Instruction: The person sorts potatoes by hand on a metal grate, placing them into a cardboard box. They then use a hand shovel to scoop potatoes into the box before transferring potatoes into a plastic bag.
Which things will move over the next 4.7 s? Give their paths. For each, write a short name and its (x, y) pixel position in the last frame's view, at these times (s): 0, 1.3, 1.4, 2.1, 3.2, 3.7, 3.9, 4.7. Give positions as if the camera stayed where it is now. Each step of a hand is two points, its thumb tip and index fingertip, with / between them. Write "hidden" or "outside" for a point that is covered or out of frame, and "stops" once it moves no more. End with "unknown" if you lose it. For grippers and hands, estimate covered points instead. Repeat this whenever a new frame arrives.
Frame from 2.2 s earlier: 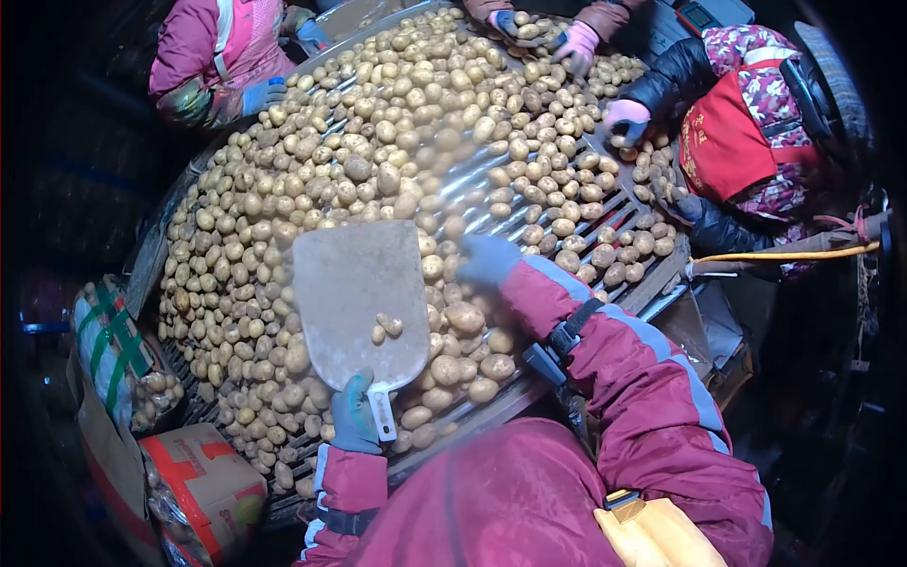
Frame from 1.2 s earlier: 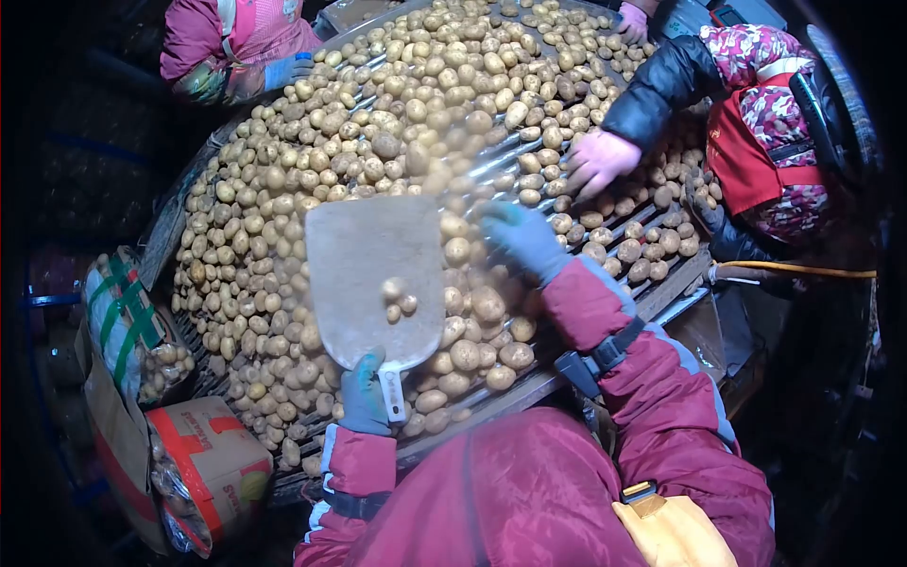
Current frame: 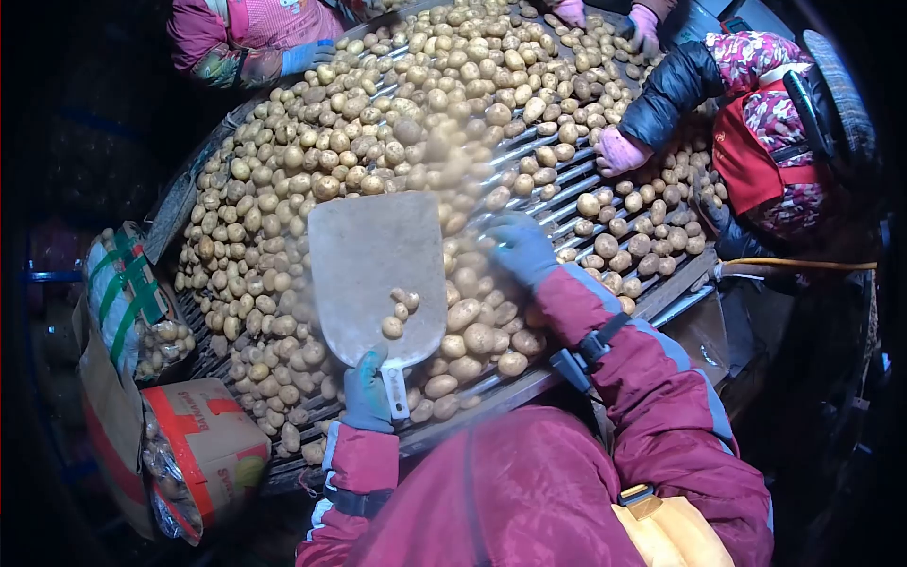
grey plastic hand shovel: (378, 281) (388, 283) (389, 282) (380, 287) (442, 268) (543, 266) (579, 271) (608, 265)
cluster of small potatoes: (400, 312) (412, 306) (414, 305) (401, 311) (451, 306) (538, 304) (569, 308) (592, 304)
small yellow potato: hidden hidden hidden hidden (606, 348) (693, 429) (684, 456) (692, 509)
left hand: (379, 348)/(387, 345) (389, 348)/(397, 344) (389, 348)/(396, 343) (385, 352)/(392, 347) (417, 340)/(428, 334) (502, 333)/(511, 321) (539, 334)/(541, 323) (563, 331)/(562, 321)
right hand: (490, 250)/(487, 237) (479, 232)/(478, 228) (481, 235)/(481, 232) (466, 247)/(469, 239) (610, 353)/(592, 336) (697, 435)/(691, 422) (687, 460)/(681, 450) (692, 508)/(686, 502)

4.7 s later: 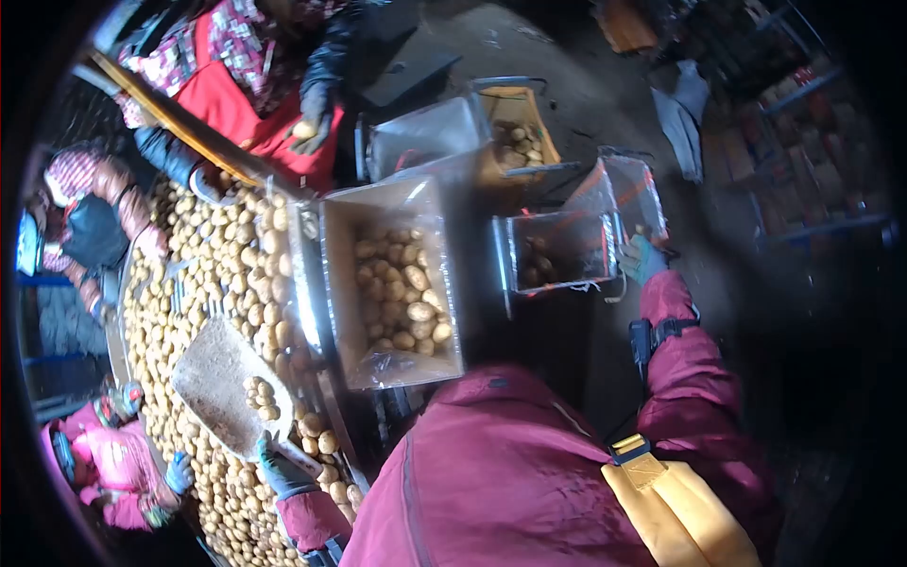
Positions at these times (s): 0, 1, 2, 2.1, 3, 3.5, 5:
grey plastic hand shovel: (231, 386) (254, 511) (254, 507) (255, 507) (256, 503) (253, 488) (255, 493)
cluster of small potatoes: (261, 397) (270, 506) (269, 502) (269, 502) (271, 497) (267, 485) (267, 489)
left hand: (261, 438)/(270, 422) (291, 529)/(292, 518) (288, 524)/(292, 514) (288, 524)/(293, 514) (291, 521)/(295, 511) (285, 509)/(287, 499) (289, 512)/(293, 504)
right hand: (636, 234)/(626, 236) (309, 481)/(290, 480) (282, 417)/(277, 409) (278, 378)/(274, 371) (279, 408)/(276, 402) (252, 390)/(245, 379) (273, 397)/(265, 397)

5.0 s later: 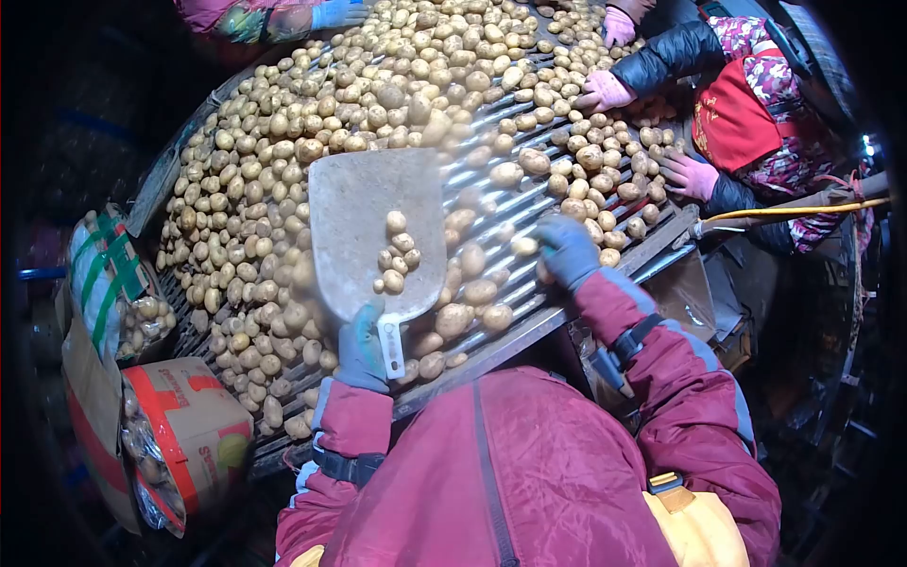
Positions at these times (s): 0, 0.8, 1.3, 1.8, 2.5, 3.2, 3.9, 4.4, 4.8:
grey plastic hand shovel: (377, 235) (374, 236) (346, 240) (356, 242) (370, 248) (356, 242) (349, 250) (372, 242) (471, 214)
cluster of small potatoes: (397, 257) (394, 255) (372, 259) (383, 262) (394, 269) (382, 263) (374, 270) (396, 264) (484, 252)
left hand: (377, 302)/(391, 304) (372, 299)/(387, 298) (350, 303)/(363, 303) (361, 306)/(372, 305) (371, 308)/(398, 297) (360, 303)/(375, 303) (353, 312)/(367, 313) (370, 307)/(382, 306) (449, 284)/(462, 285)
right hand: (540, 244)/(535, 232) (457, 238)/(453, 217) (535, 247)/(532, 231) (488, 309)/(473, 295) (467, 246)/(468, 221) (485, 320)/(473, 305) (452, 270)/(451, 253) (498, 226)/(499, 224) (581, 273)/(565, 282)

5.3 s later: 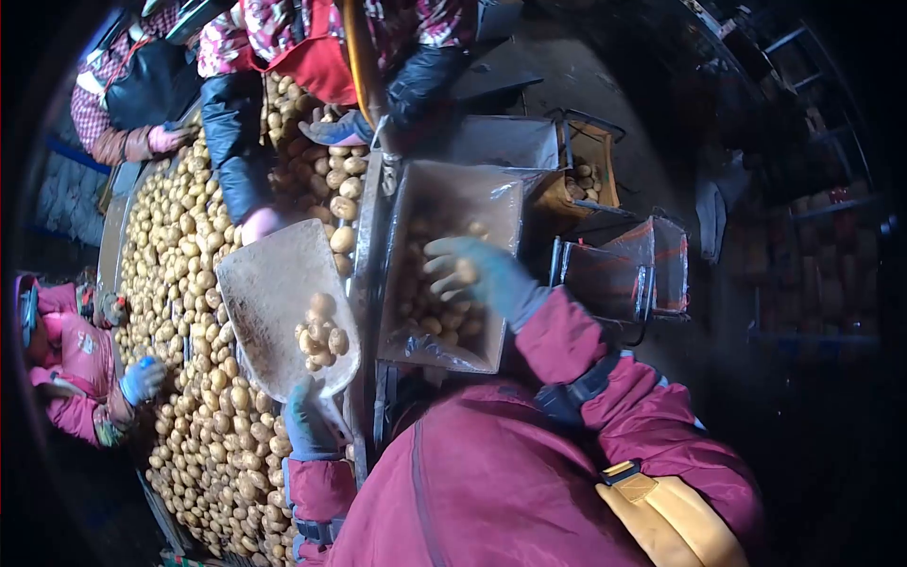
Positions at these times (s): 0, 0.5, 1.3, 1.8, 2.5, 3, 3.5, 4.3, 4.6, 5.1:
grey plastic hand shovel: (291, 312) (314, 288) (298, 299) (211, 412) (223, 468) (217, 449) (222, 449) (219, 452) stops
cluster of small potatoes: (320, 335) (343, 316) (328, 325) (241, 416) (243, 465) (236, 446) (242, 448) (237, 452) stops
handful of small potatoes: (466, 269) (591, 309) hidden hidden hidden hidden hidden hidden hidden hidden
left hand: (301, 382)/(311, 370) (320, 358)/(337, 350) (310, 374)/(322, 360) (251, 457)/(259, 443) (261, 497)/(265, 487) (252, 480)/(257, 470) (257, 482)/(263, 475) (251, 483)/(256, 476) stops
right hand: (454, 246)/(433, 251) (590, 288)/(581, 281) (681, 263)/(680, 261) (328, 331)/(322, 327) (254, 380)/(235, 362) (244, 387)/(237, 371) (252, 390)/(252, 377) (191, 365)/(189, 358) (229, 314)/(223, 312) (206, 364)/(208, 353)

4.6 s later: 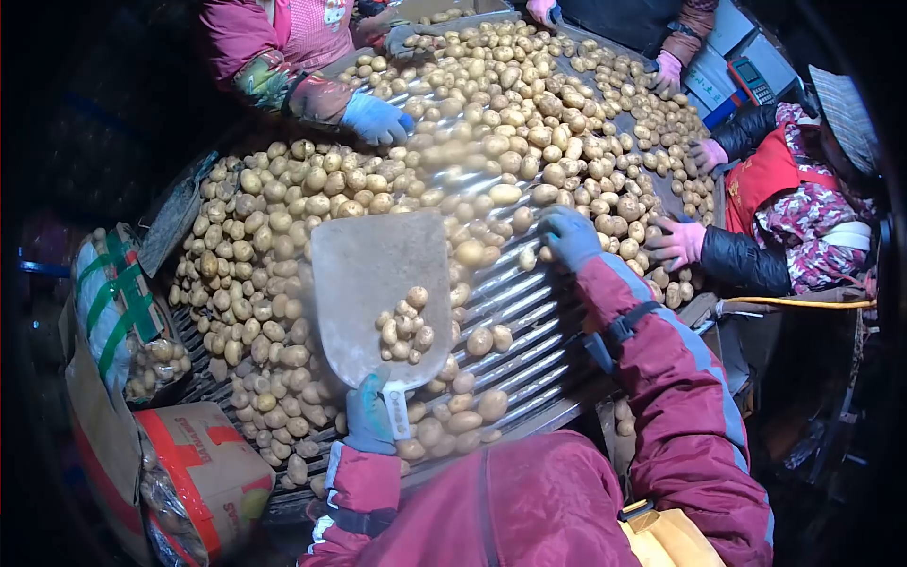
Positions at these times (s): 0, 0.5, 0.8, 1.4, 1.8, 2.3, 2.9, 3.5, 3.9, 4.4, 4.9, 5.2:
grey plastic hand shovel: (381, 301) (388, 295) (395, 289) (412, 276) (416, 275) (419, 275) (458, 279) (453, 278) (440, 274) (565, 282) (656, 320) (679, 334)
cluster of small potatoes: (405, 327) (409, 325) (418, 321) (429, 312) (433, 310) (436, 311) (474, 316) (463, 318) (456, 311) (569, 315) (656, 346) (680, 358)
left hand: (384, 371)/(396, 371) (382, 363)/(395, 363) (385, 361)/(404, 358) (409, 355)/(411, 346) (410, 359)/(414, 350) (415, 368)/(414, 354) (446, 351)/(458, 349) (446, 344)/(462, 342) (447, 333)/(465, 332) (541, 351)/(557, 355) (630, 383)/(631, 383) (527, 341)/(508, 316)
right hand: (545, 233)/(541, 223) (478, 229)/(488, 223) (486, 229)/(484, 226) (483, 227)/(485, 225) (473, 228)/(479, 228) (478, 243)/(480, 236) (549, 264)/(556, 216) (572, 259)/(567, 247) (511, 302)/(506, 279) (604, 398)/(570, 383) (640, 385)/(616, 392) (671, 389)/(644, 398)

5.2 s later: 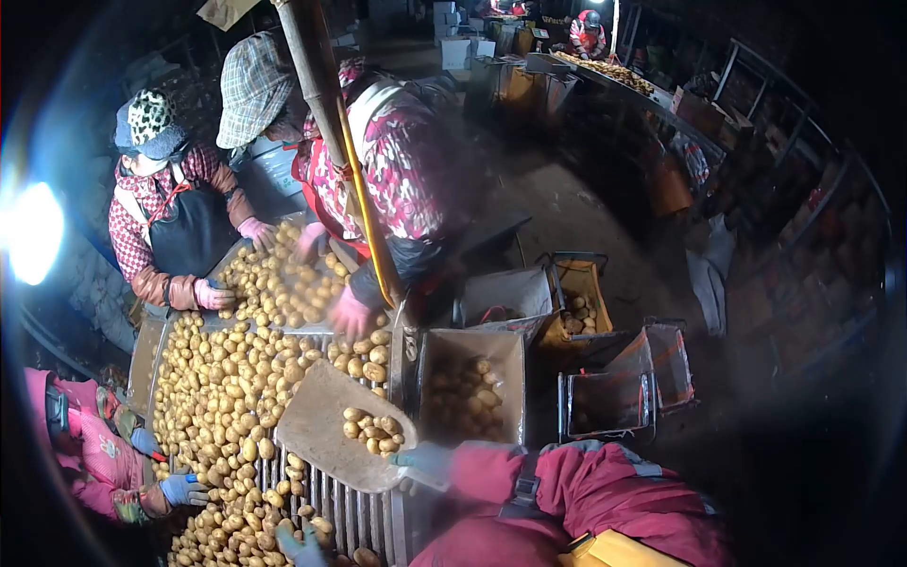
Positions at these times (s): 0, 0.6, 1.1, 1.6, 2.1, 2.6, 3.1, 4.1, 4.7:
grey plastic hand shovel: (344, 428) (381, 434) (392, 442) (394, 438) (384, 420) (382, 422) (384, 423) (343, 445) (342, 446)
cluster of small potatoes: (373, 431) (407, 437) (415, 445) (419, 441) (411, 424) (407, 430) (408, 426) (364, 443) (363, 442)
left hand: (302, 524)/(291, 519) (312, 487)/(281, 471) (325, 501)/(296, 496) (319, 541)/(288, 539) (287, 498)/(258, 490) (276, 460)/(262, 457) (270, 492)/(249, 492) (269, 496)/(261, 492) (292, 488)/(281, 481)
right hand: (387, 456)/(393, 475) (425, 466)/(429, 474) (439, 474)/(440, 478) (441, 471)/(445, 478) (430, 457)/(437, 466) (427, 459)/(437, 473) (426, 455)/(432, 467) (388, 466)/(399, 475) (391, 471)/(397, 472)

